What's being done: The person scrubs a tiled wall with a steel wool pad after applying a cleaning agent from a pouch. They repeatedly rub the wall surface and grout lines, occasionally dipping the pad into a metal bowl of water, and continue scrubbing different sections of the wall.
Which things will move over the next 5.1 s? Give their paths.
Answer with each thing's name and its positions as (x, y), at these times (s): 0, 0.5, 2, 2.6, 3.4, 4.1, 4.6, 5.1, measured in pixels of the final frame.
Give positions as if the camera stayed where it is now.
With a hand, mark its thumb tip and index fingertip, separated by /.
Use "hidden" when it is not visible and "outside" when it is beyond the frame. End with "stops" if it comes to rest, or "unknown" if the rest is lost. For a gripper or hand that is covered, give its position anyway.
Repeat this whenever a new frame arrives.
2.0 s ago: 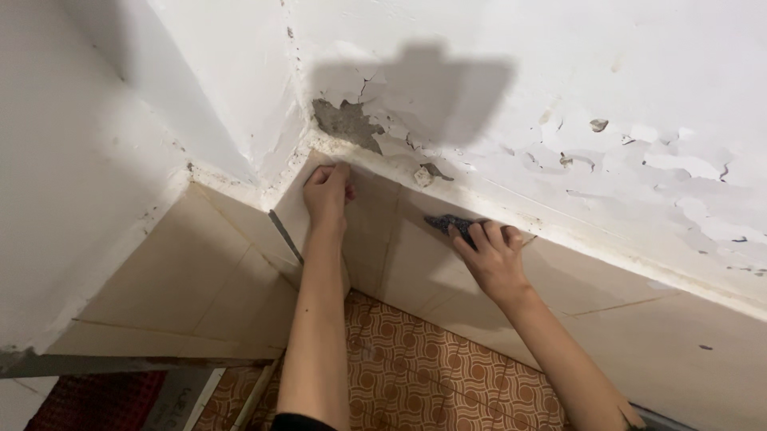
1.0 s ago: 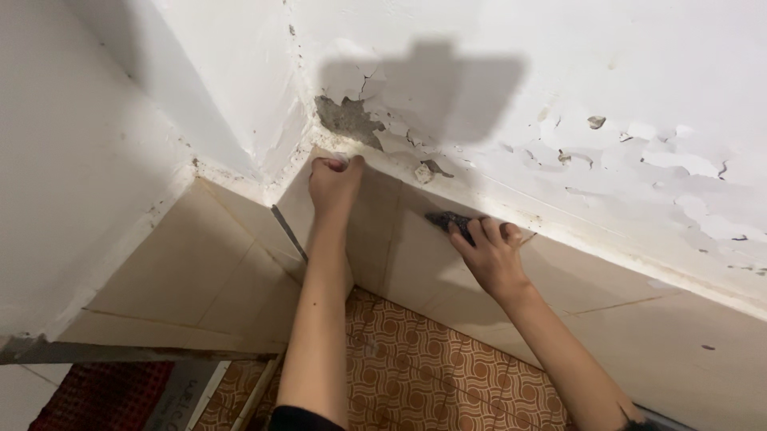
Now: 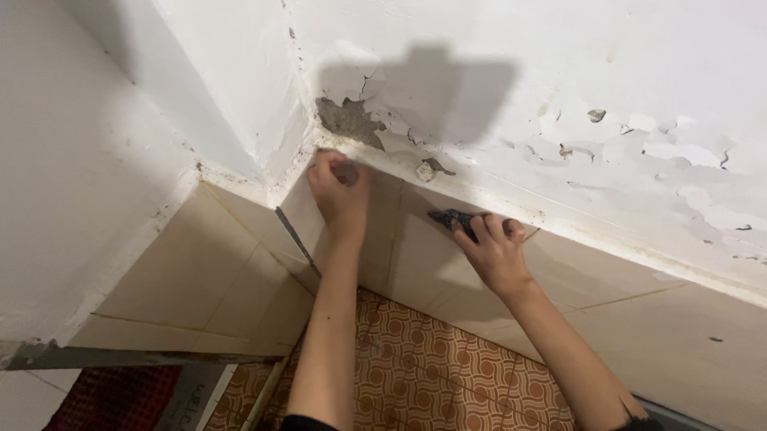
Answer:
dark steel wool pad: (457, 221) (456, 223) (458, 226) (420, 209) (401, 259) (401, 248) (368, 236) (356, 238)
small clear plastic piece with white tab: (345, 171) hidden (336, 196) (369, 330) (394, 358) stops
left hand: (359, 169)/(346, 162) (367, 176)/(360, 173) (333, 196)/(321, 190) (365, 328)/(355, 315) (368, 337)/(370, 320) (277, 290)/(314, 254) (305, 284)/(315, 249) (306, 278)/(313, 247)
right hand: (466, 233)/(457, 228) (469, 237)/(456, 228) (474, 245)/(458, 229) (446, 226)/(426, 213) (412, 270)/(401, 262) (412, 253)/(400, 249) (386, 244)/(361, 238) (371, 249)/(357, 240)

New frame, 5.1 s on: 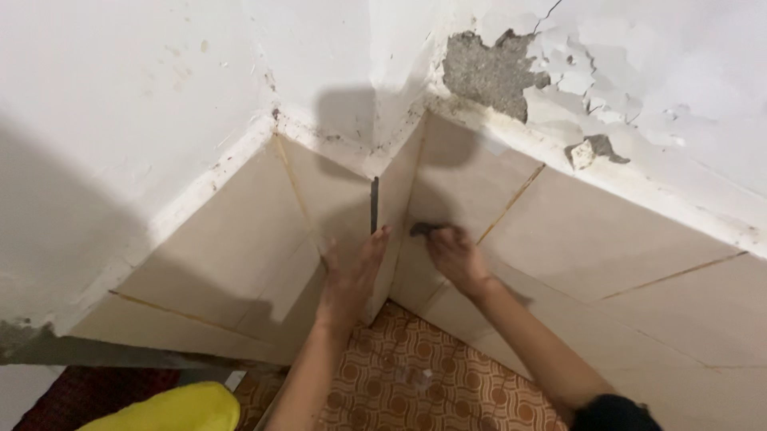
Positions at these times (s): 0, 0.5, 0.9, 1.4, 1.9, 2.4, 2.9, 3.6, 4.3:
dark steel wool pad: (428, 230) (416, 211) (521, 231) (511, 283) (515, 283) (598, 299) (766, 318) (726, 295) outside
left hand: (364, 272)/(383, 233) (363, 268)/(383, 232) (363, 264)/(386, 231) (365, 273)/(385, 232) (372, 278)/(384, 240) (575, 290)/(553, 240) outside/(635, 240) (677, 259)/(591, 239) (739, 280)/(608, 241)
right hand: (445, 245)/(429, 233) (424, 232)/(418, 225) (523, 249)/(518, 238) (534, 307)/(518, 289) (538, 310)/(516, 285) (616, 319)/(619, 307) outside (726, 321)/(730, 317) outside

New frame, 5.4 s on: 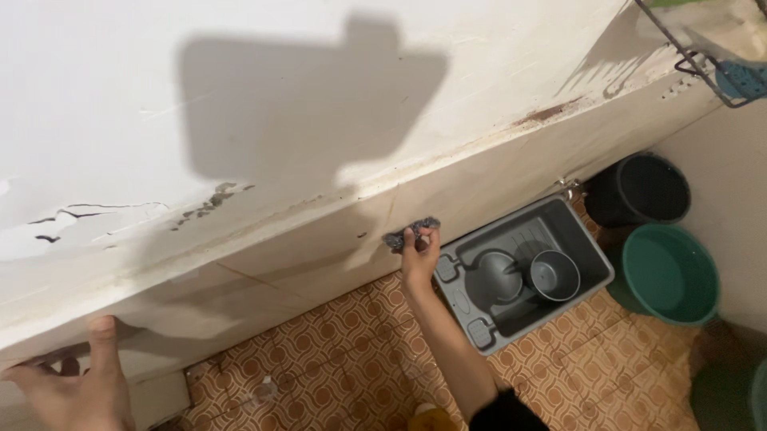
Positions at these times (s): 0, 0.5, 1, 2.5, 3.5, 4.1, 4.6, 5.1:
dark steel wool pad: (411, 233) (428, 220) (468, 212) (563, 170) (561, 161) (492, 199) (494, 179) (494, 184)
left hand: (110, 326)/(20, 336) (200, 295)/(106, 321) (373, 272)/(329, 251) (427, 251)/(406, 221) (426, 258)/(415, 225) (443, 261)/(436, 231) (445, 267)/(439, 238) (447, 271)/(438, 242)
right hand: (405, 232)/(412, 233) (426, 215)/(431, 216) (464, 214)/(464, 211) (560, 173)/(556, 180) (557, 177)/(556, 181) (499, 193)/(502, 197) (503, 179)/(501, 180) (504, 188)/(501, 186)

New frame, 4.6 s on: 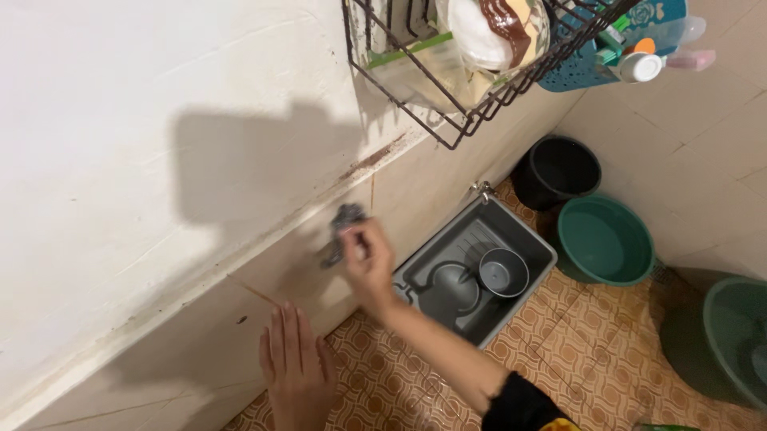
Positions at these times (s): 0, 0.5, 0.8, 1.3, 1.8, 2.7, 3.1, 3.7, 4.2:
dark steel wool pad: (344, 230) (350, 232) (441, 160) (426, 167) (428, 180) (367, 232) (342, 229) (246, 311) (187, 306)
left hand: (315, 338)/(296, 312) (316, 342)/(293, 318) (306, 347)/(277, 321) (307, 351)/(276, 326) (308, 356)/(278, 333) (291, 379)/(262, 354) (279, 400)/(248, 378) outside outside
right hand: (352, 227)/(352, 228) (360, 233)/(359, 231) (435, 160)/(436, 160) (421, 165)/(418, 173) (424, 176)/(425, 180) (372, 225)/(370, 228) (351, 238)/(350, 225) (264, 317)/(250, 319) (212, 327)/(208, 332)

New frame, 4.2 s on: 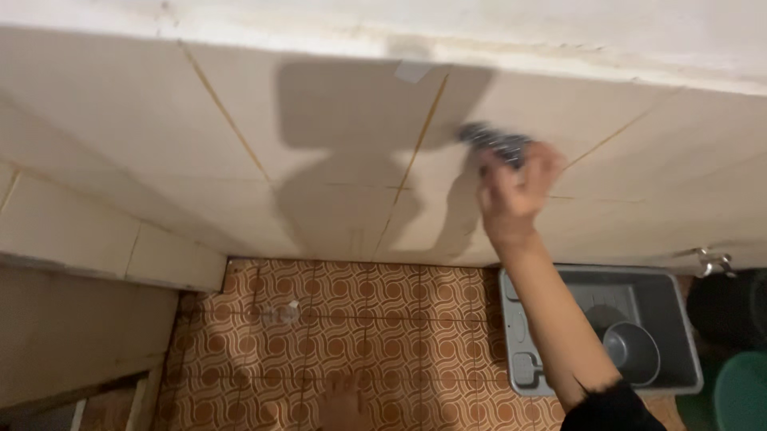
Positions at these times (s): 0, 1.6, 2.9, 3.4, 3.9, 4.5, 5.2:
dark steel wool pad: (497, 144) (499, 168) (327, 116) (293, 203) (261, 244) (261, 243) (272, 232)
left hand: (365, 378)/(356, 359) (322, 246)/(306, 234) (274, 261)/(244, 244) (271, 265)/(237, 246) (270, 265)/(236, 245) (263, 267)/(233, 245) (257, 268)/(229, 247)
right hand: (492, 177)/(496, 176) (488, 187)/(487, 185) (328, 134)/(318, 128) (320, 200)/(304, 199) (287, 242)/(256, 240) (297, 243)/(261, 238) (307, 231)/(273, 233)

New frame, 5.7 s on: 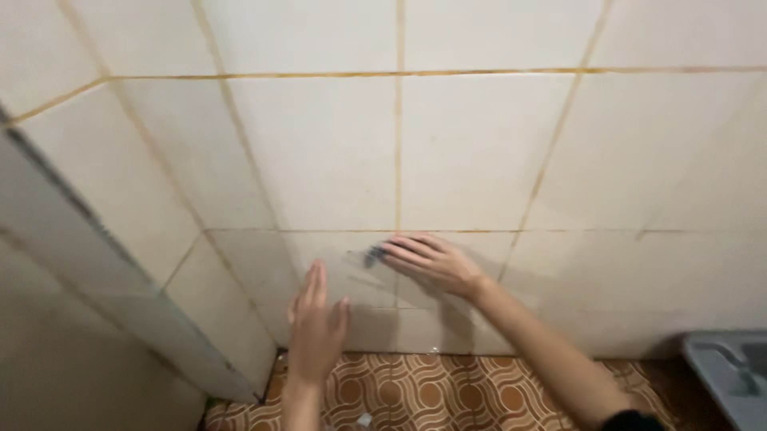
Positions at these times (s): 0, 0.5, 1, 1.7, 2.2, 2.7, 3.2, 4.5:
dark steel wool pad: (378, 254) (425, 205) (490, 145) (323, 149) outside (176, 128) (186, 145) (132, 35)
left hand: (347, 296)/(320, 265) (386, 293)/(362, 255) (394, 295)/(375, 261) (365, 195)/(337, 155) outside (196, 160)/(179, 126) (196, 177)/(189, 153) (128, 87)/(115, 47)
right hand: (413, 268)/(375, 253) (445, 231)/(432, 203) (483, 188)/(497, 151) (358, 165)/(337, 138) (408, 120)/(395, 64) (418, 108)/(402, 46) (421, 109)/(407, 48) (411, 108)/(398, 46)

